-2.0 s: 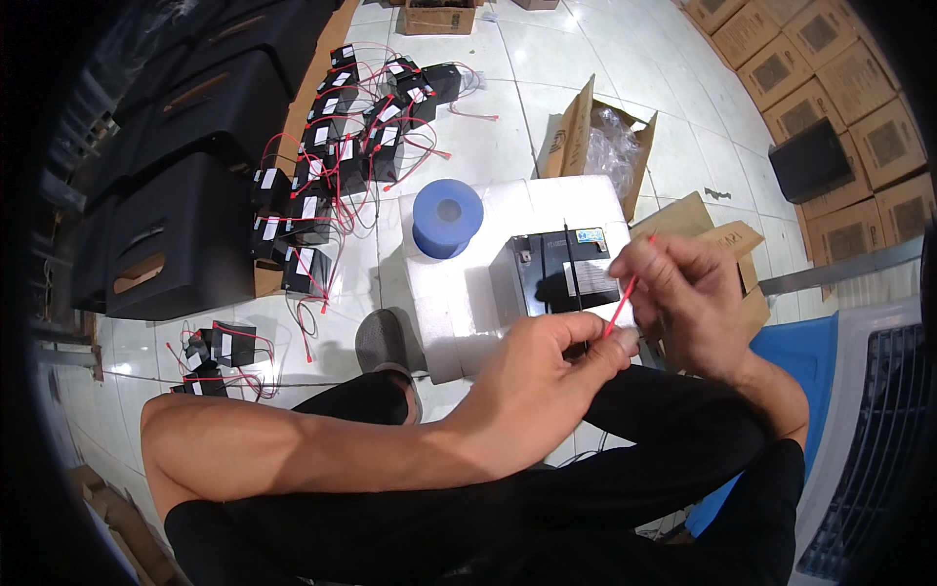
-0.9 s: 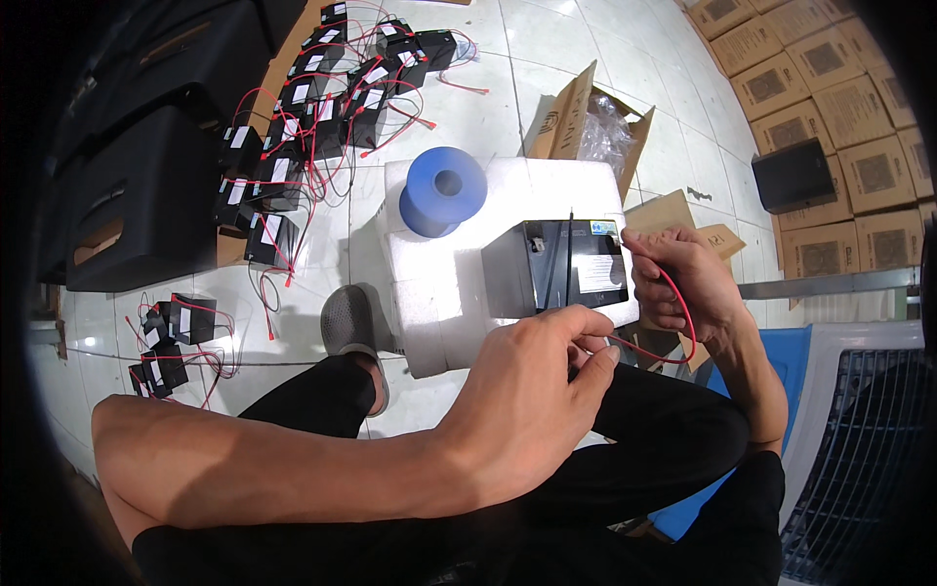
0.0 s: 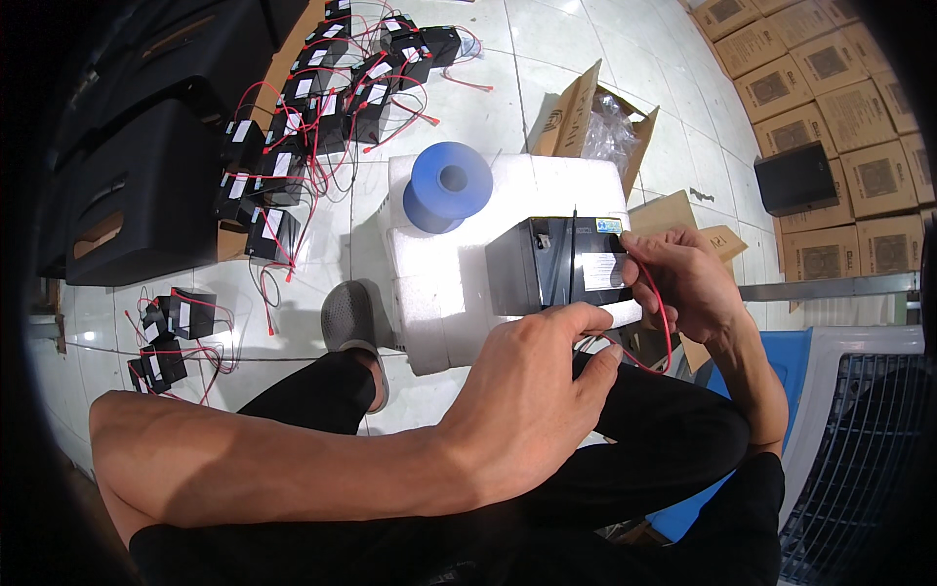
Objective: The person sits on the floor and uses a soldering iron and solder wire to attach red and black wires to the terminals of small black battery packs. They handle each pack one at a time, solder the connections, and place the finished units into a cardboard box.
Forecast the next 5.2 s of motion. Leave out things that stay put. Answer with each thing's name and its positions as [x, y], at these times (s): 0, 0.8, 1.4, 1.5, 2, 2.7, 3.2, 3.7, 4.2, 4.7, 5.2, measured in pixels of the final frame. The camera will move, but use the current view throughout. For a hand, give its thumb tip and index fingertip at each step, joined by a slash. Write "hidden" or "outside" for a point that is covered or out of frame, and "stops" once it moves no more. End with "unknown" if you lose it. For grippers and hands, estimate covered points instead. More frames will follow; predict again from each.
red and black wire lead: [641, 363] [639, 366] [627, 350] [616, 356] [609, 365] [619, 339] [627, 352] [622, 356] [621, 355] [584, 392] [578, 378]
left hand: [611, 352]/[590, 332] [620, 355]/[594, 327] [618, 369]/[588, 325] [615, 371]/[588, 326] [617, 382]/[594, 332] [647, 454]/[632, 353] [637, 461]/[630, 359] [633, 459]/[625, 360] [632, 459]/[624, 364] [581, 272]/[544, 288] [546, 238]/[499, 231]
right hand: [628, 232]/[632, 281] [625, 237]/[630, 283] [636, 227]/[611, 267] [650, 215]/[619, 249] [622, 241]/[618, 257] [582, 247]/[587, 291] [571, 240]/[593, 274] [570, 239]/[586, 276] [571, 237]/[587, 277] [559, 251]/[568, 294] [560, 272]/[580, 309]

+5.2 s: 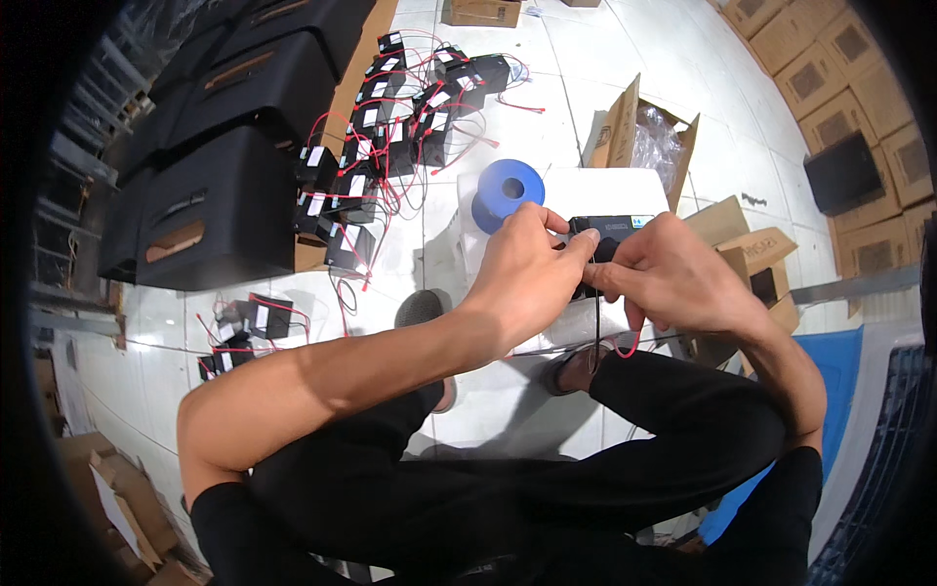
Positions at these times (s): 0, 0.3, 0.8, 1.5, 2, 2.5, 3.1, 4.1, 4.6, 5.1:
blue solder wire spool: [507, 195] [507, 195] [507, 195] [507, 195] [470, 198] [457, 146] [598, 125] [629, 184] [628, 190] [625, 206]
teal and white soldering iron: hidden hidden hidden hidden hidden [703, 399] [765, 425] [719, 284] stops
left hand: [592, 236]/[554, 235] [582, 236]/[542, 233] [563, 231]/[531, 229] [464, 216]/[440, 165] [453, 221]/[439, 202] [407, 123]/[434, 131] [565, 158]/[553, 142] [592, 213]/[615, 186] [594, 218]/[616, 190] [585, 228]/[613, 197]
right hand: [603, 262]/[625, 298] [709, 187]/[701, 223] [644, 251]/[664, 290] [759, 210]/[745, 243] [751, 336]/[737, 356] [700, 412]/[704, 397] [763, 423]/[766, 414] [766, 286]/[735, 282] [767, 287]/[743, 281] [760, 313]/[750, 294]

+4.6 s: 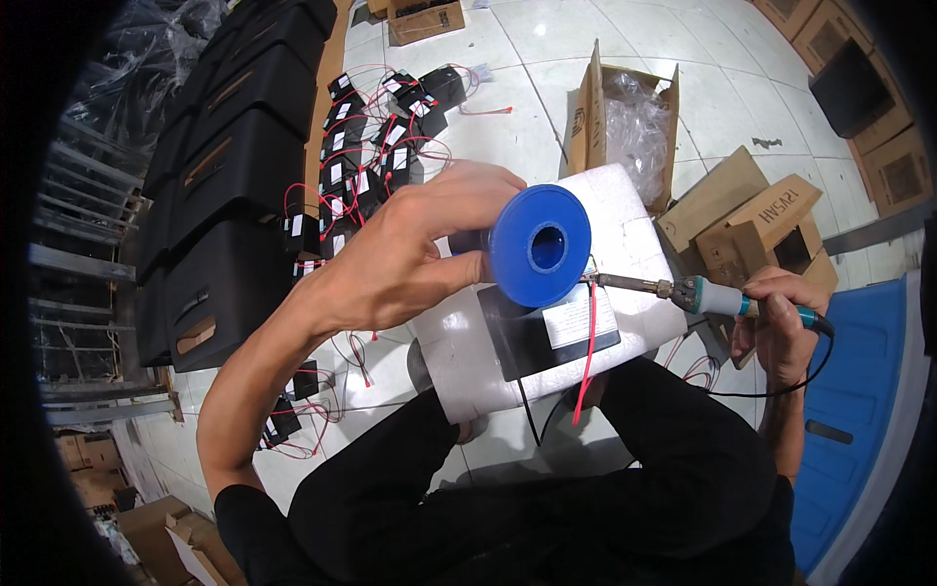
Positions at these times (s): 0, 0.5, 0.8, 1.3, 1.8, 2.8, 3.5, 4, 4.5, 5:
blue solder wire spool: [530, 246] [529, 269] [528, 268] [542, 276] [543, 273] [545, 269] [521, 237] [519, 240] [514, 247] [514, 246]
teal and white soldering iron: [714, 297] [713, 313] [711, 320] [714, 321] [715, 317] [716, 316] [716, 315] [717, 313] [720, 304] [719, 299]
left hand: [509, 280]/[534, 234] [503, 292]/[531, 247] [501, 298]/[531, 250] [509, 300]/[541, 247] [511, 294]/[538, 241] [518, 289]/[547, 242] [497, 274]/[516, 219] [494, 285]/[518, 220] [487, 285]/[514, 222] [485, 289]/[511, 225]
right hand: [774, 300]/[744, 292] [762, 344]/[748, 318] [755, 363]/[746, 336] [758, 366]/[746, 344] [762, 356]/[747, 333] [762, 356]/[748, 332] [765, 355]/[749, 331] [767, 353]/[749, 328] [776, 343]/[756, 316] [777, 334]/[756, 306]

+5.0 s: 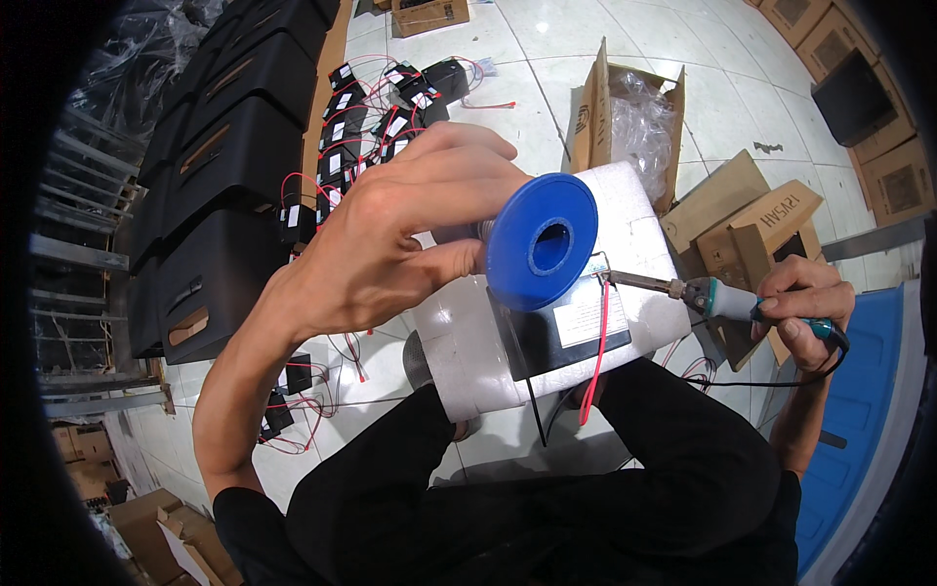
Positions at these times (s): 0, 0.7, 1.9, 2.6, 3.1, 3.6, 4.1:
blue solder wire spool: [533, 240] [414, 249] [450, 304] stops
teal and white soldering iron: [728, 300] [742, 288] [668, 314] stops
left hand: [496, 284]/[525, 219] [423, 286]/[420, 214] [441, 329]/[442, 286] [445, 336]/[443, 292] stops
right hand: [783, 337]/[763, 309] [805, 319]/[775, 291] [738, 337]/[707, 312] [737, 348]/[709, 319] stops

